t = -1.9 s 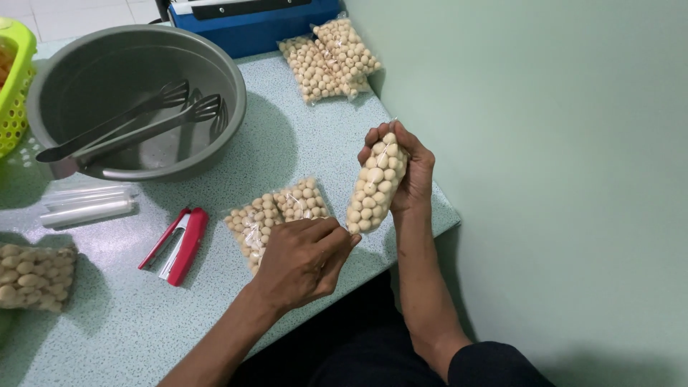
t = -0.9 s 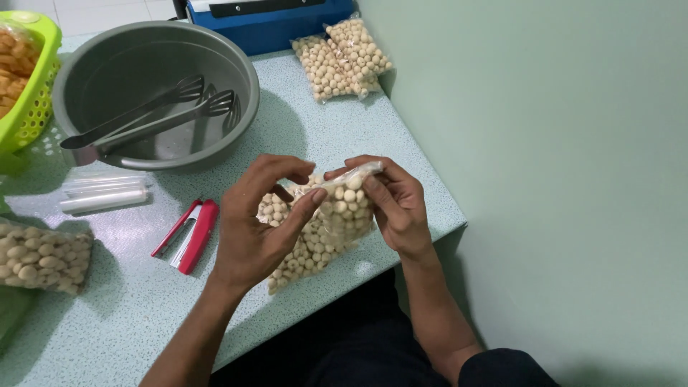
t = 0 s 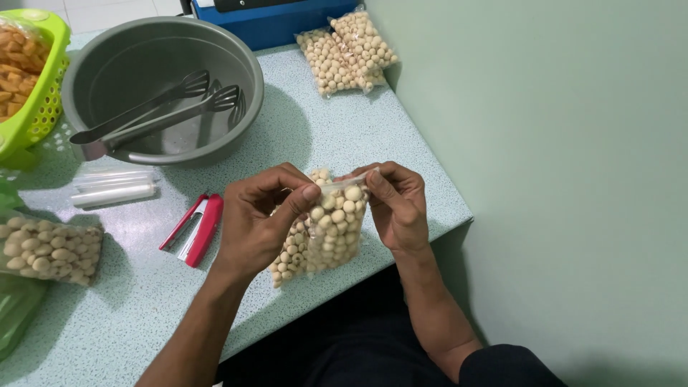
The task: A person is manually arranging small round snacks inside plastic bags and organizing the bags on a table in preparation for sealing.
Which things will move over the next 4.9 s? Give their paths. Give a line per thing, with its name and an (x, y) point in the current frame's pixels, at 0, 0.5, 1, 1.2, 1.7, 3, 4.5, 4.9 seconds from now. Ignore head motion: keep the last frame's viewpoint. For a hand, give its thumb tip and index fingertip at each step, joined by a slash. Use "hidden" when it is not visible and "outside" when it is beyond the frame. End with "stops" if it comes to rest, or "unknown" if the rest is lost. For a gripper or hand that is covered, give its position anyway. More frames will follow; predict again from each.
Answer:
clear bag of round snacks: (337, 220) (346, 189) (352, 150) (366, 148) (373, 154) (371, 162) (362, 182) (352, 164)
left hand: (320, 188)/(322, 196) (297, 165)/(308, 158) (331, 191)/(327, 208) (327, 182)/(324, 194) (348, 196)/(331, 195) (333, 194)/(338, 199) (360, 226)/(338, 201) (337, 203)/(349, 193)
right hand: (371, 176)/(361, 177) (354, 178)/(344, 158) (354, 178)/(361, 134) (358, 175)/(377, 132) (365, 170)/(375, 137) (367, 170)/(371, 146) (394, 136)/(348, 141) (410, 135)/(346, 130)

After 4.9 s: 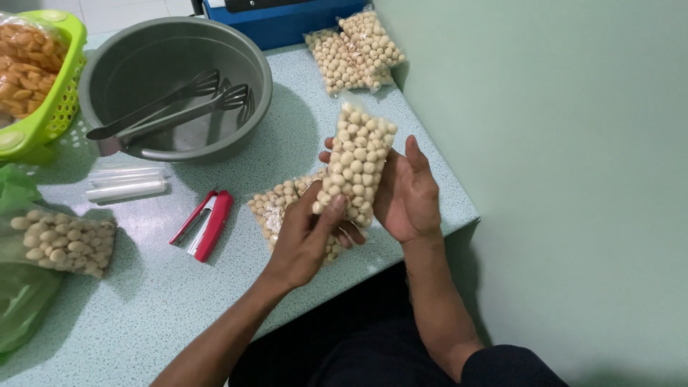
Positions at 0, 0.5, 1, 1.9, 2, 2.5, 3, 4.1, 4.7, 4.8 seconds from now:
clear bag of round snacks: (356, 161) (365, 173) (372, 185) (374, 177) (369, 177) (381, 172) (359, 184) (363, 193) hidden hidden
clear bag of round snacks: (372, 41) (372, 41) (372, 41) (372, 41) (372, 41) (372, 41) (372, 41) (365, 44) (310, 167) (331, 174)
left hand: (340, 200)/(353, 190) (361, 215)/(356, 195) (367, 232)/(361, 209) (363, 205)/(360, 194) (359, 207)/(355, 190) (298, 171)/(323, 181) (296, 167)/(296, 168) (311, 188)/(300, 168) (329, 205)/(312, 177) (343, 219)/(324, 183)
right hand: (413, 133)/(350, 128) (381, 150)/(359, 130) (383, 157)/(354, 132) (395, 156)/(369, 133) (393, 155)/(369, 134) (390, 137)/(367, 133) (345, 184)/(348, 148) (372, 58)/(385, 32) (365, 177)/(329, 148) (336, 180)/(323, 127)

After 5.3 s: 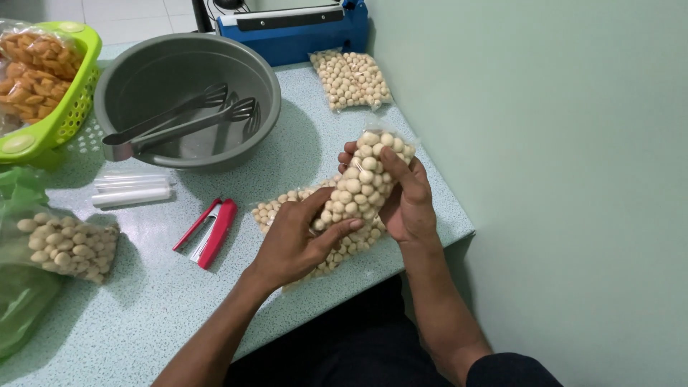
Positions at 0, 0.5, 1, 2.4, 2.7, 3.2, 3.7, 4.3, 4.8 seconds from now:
left hand: (360, 221)/(355, 199) (368, 225)/(365, 222) (364, 224)/(357, 198) (365, 218)/(364, 201) (363, 224)/(354, 207) (361, 218)/(361, 209) (365, 229)/(339, 236) (368, 246)/(349, 257) (360, 220)/(340, 187)
right hand: (384, 150)/(360, 139) (387, 142)/(357, 136) (371, 154)/(350, 135) (366, 158)/(354, 139) (361, 161)/(348, 141) (369, 151)/(351, 137) (404, 138)/(372, 134) (389, 139)/(359, 143) (405, 141)/(353, 134)

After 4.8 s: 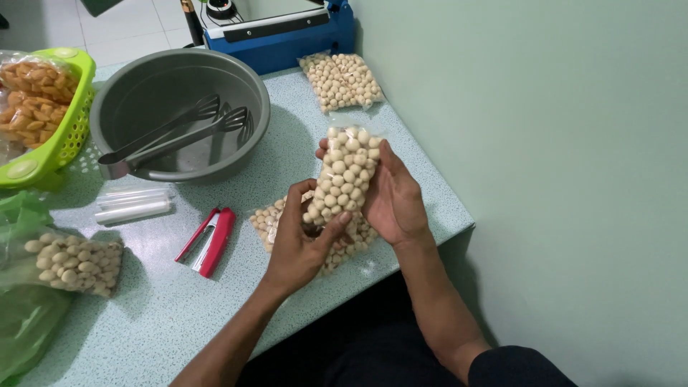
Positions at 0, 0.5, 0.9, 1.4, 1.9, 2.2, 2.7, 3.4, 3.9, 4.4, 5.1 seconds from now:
clear bag of round snacks: (344, 175) (370, 177) (362, 174) (362, 183) (366, 173) (353, 178) (363, 169) (332, 207) (339, 213) (415, 189) (401, 183)
left hand: (348, 219)/(328, 188) (330, 215)/(352, 207) (349, 223)/(330, 235) (359, 233)/(344, 250) (362, 230)/(335, 220) (339, 230)/(336, 243) (351, 218)/(313, 183) (308, 194)/(311, 194) (311, 198)/(317, 204) (299, 184)/(307, 188) (354, 225)/(333, 190)
right hand: (387, 138)/(338, 134) (400, 136)/(373, 134) (386, 140)/(357, 145) (376, 140)/(353, 153) (392, 130)/(358, 142) (369, 144)/(341, 151) (388, 157)/(375, 137) (321, 221)/(312, 183) (344, 192)/(335, 189) (410, 142)/(410, 152) (375, 197)/(377, 167)

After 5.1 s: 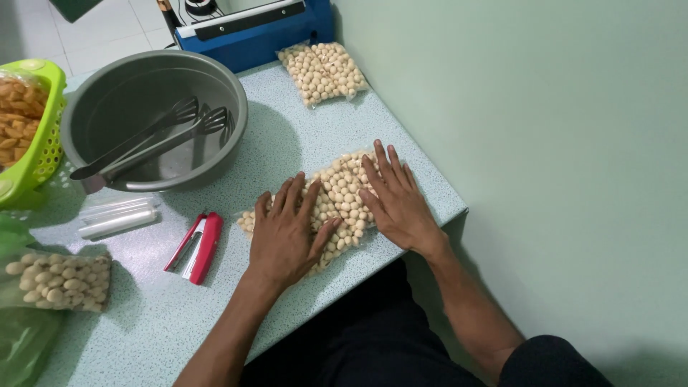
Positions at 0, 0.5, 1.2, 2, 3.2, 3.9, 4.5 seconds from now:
clear bag of round snacks: (385, 175) (374, 197) stops
clear bag of round snacks: (307, 75) (307, 75) (293, 112) (325, 112) (368, 182) (346, 190) (349, 185)
left hand: (341, 221)/(319, 186) (311, 202)/(298, 179) (316, 211)/(307, 192) (293, 192)/(285, 170) (331, 232)/(333, 246) (349, 237)/(324, 193) (323, 231)/(335, 207)
right hand: (360, 191)/(361, 159) (303, 101)/(307, 65) (289, 132)/(293, 91) (351, 94)/(307, 81) (394, 115)/(384, 117) (392, 118)/(345, 112) (383, 133)/(356, 126)

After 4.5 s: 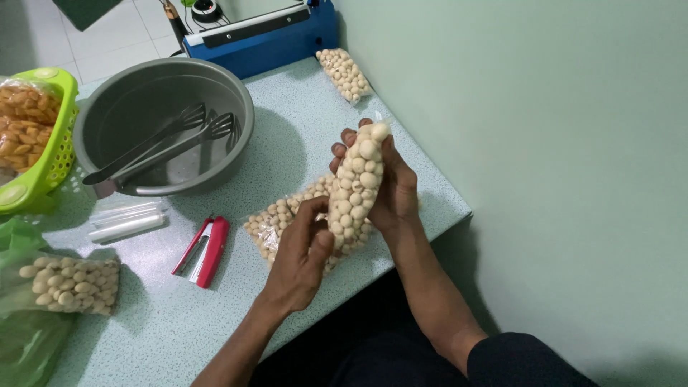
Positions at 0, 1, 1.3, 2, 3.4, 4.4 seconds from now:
clear bag of round snacks: (356, 185) (343, 176) (342, 175) (338, 196) (372, 185) (407, 162)
left hand: (330, 230)/(341, 207) (351, 231)/(316, 225) (345, 226)/(326, 235) (346, 237)/(327, 189) (288, 197)/(318, 200) (352, 231)/(322, 192)
right hand: (389, 134)/(362, 128) (359, 133)/(341, 144) (363, 139)/(336, 147) (364, 164)/(351, 153) (382, 199)/(390, 146) (417, 180)/(409, 157)

